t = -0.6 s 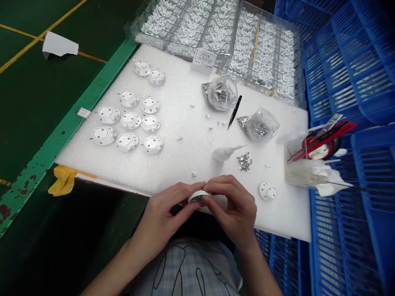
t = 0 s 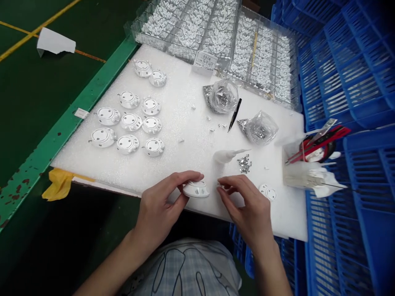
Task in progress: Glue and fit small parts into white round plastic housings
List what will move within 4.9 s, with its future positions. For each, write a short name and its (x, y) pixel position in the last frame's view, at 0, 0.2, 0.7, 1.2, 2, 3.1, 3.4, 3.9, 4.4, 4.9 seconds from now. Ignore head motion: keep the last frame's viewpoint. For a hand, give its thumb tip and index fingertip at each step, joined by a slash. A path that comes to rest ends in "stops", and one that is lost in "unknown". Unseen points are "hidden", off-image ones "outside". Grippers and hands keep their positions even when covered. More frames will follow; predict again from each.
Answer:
white round plastic housing: (197, 189) (206, 189) (212, 181) (212, 182) (215, 186) (217, 188) stops
small white plastic peg: (219, 186) (222, 185) (228, 184) (229, 184) (232, 184) (225, 185) stops
left hand: (190, 186)/(204, 175) (198, 186)/(211, 186) (207, 180)/(215, 177) (209, 179)/(218, 176) (209, 184)/(221, 183) stops
right hand: (221, 187)/(215, 183) (226, 193)/(223, 187) (229, 188)/(229, 184) (224, 185)/(220, 183) (230, 186)/(230, 184) (224, 190)/(223, 188) (222, 189)/(222, 188) (225, 189)/(225, 188) stops

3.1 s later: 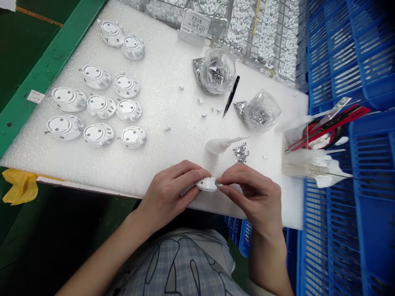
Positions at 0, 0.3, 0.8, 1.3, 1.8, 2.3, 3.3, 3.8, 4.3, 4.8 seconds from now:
left hand: (201, 181)/(213, 181) (200, 183)/(213, 181) (200, 182)/(211, 180) (199, 182)/(211, 180) (201, 182)/(212, 179) (200, 182)/(211, 179) (198, 182)/(211, 179) (200, 182)/(211, 181) (209, 191)/(217, 175) (207, 192)/(215, 184)
right hand: (216, 186)/(214, 184) (214, 185)/(213, 184) (217, 185)/(217, 184) (216, 186)/(217, 183) (218, 185)/(217, 183) (217, 184)/(218, 179) (215, 184)/(219, 178) (211, 187)/(217, 184) (214, 188)/(225, 184) (212, 193)/(226, 185)

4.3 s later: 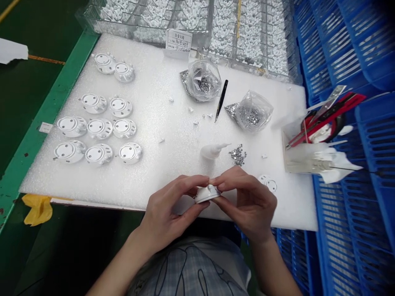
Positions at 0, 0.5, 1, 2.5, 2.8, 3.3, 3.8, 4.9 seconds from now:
white round plastic housing: (207, 194) (209, 196) (208, 197) (205, 198) (203, 196) (201, 205) (203, 199) (204, 199)
white glue bottle: (211, 152) (211, 152) (211, 152) (211, 152) (211, 152) (211, 152) (287, 164) hidden
small white plastic peg: (210, 187) (212, 190) (211, 191) (207, 192) (205, 190) (203, 189) hidden hidden
left hand: (206, 199)/(211, 183) (204, 200)/(210, 192) (202, 200)/(214, 188) (198, 201)/(209, 194) (198, 200)/(208, 192) (208, 209)/(205, 190) (205, 204)/(208, 192) (207, 203)/(209, 192)
right hand: (211, 196)/(217, 192) (209, 201)/(218, 193) (208, 203)/(218, 192) (206, 202)/(214, 198) (205, 200)/(212, 195) (220, 167)/(230, 154) (299, 170)/(278, 178) unknown

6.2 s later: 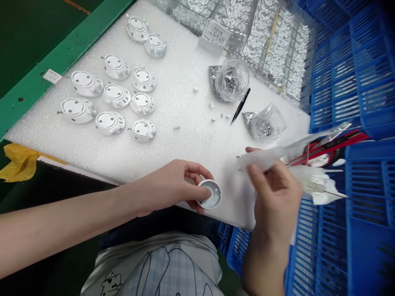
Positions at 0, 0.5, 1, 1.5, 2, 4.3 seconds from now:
white round plastic housing: (209, 194) (209, 190) (209, 192) (209, 193) (209, 192) (213, 203)
white glue bottle: (264, 159) (230, 158) stops
left hand: (215, 199)/(216, 187) (220, 195)/(217, 186) (218, 197)/(216, 186) (216, 198)/(216, 187) (215, 199)/(216, 186) (203, 202)/(224, 201)
right hand: (250, 164)/(248, 160) (371, 199)/outside (347, 191)/(355, 190) (349, 190)/(352, 198) unknown

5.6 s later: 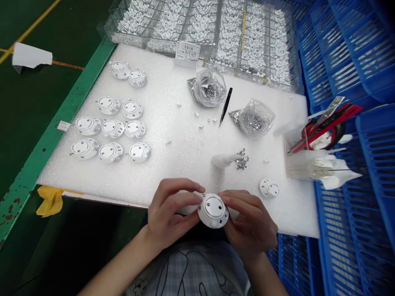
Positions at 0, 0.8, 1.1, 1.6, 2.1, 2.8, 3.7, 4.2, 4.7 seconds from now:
white round plastic housing: (213, 210) (210, 212) (212, 212) (210, 206) (207, 197) (207, 193) (207, 192) (198, 176) (190, 157)
small white plastic peg: hidden (208, 229) (211, 227) (213, 218) hidden hidden hidden hidden hidden
right hand: (218, 204)/(221, 201) (219, 211)/(222, 218) (217, 209)/(224, 209) (214, 203)/(219, 203) (213, 195)/(210, 189) (213, 192)/(210, 190) (213, 188)/(215, 195) (236, 192)/(231, 187) outside

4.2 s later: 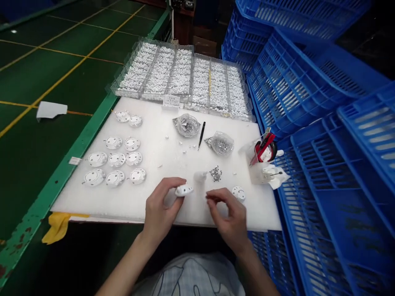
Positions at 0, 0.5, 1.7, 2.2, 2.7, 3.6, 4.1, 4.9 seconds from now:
white round plastic housing: (184, 190) (177, 177) (179, 178) (178, 178) (182, 183) (197, 200) stops
small white plastic part: hidden hidden hidden hidden hidden (211, 196) (206, 197) (203, 199)
left hand: (182, 190)/(186, 187) (178, 176)/(178, 176) (181, 179)/(179, 178) (183, 179)/(178, 180) (181, 184)/(183, 181) (196, 200)/(201, 198) stops
right hand: (211, 199)/(207, 196) (231, 67)/(229, 76) (198, 109)/(203, 105) (189, 103)/(194, 99) (221, 184)/(222, 179) (210, 195)/(211, 194) (205, 200)/(208, 196) (205, 201)/(203, 197)

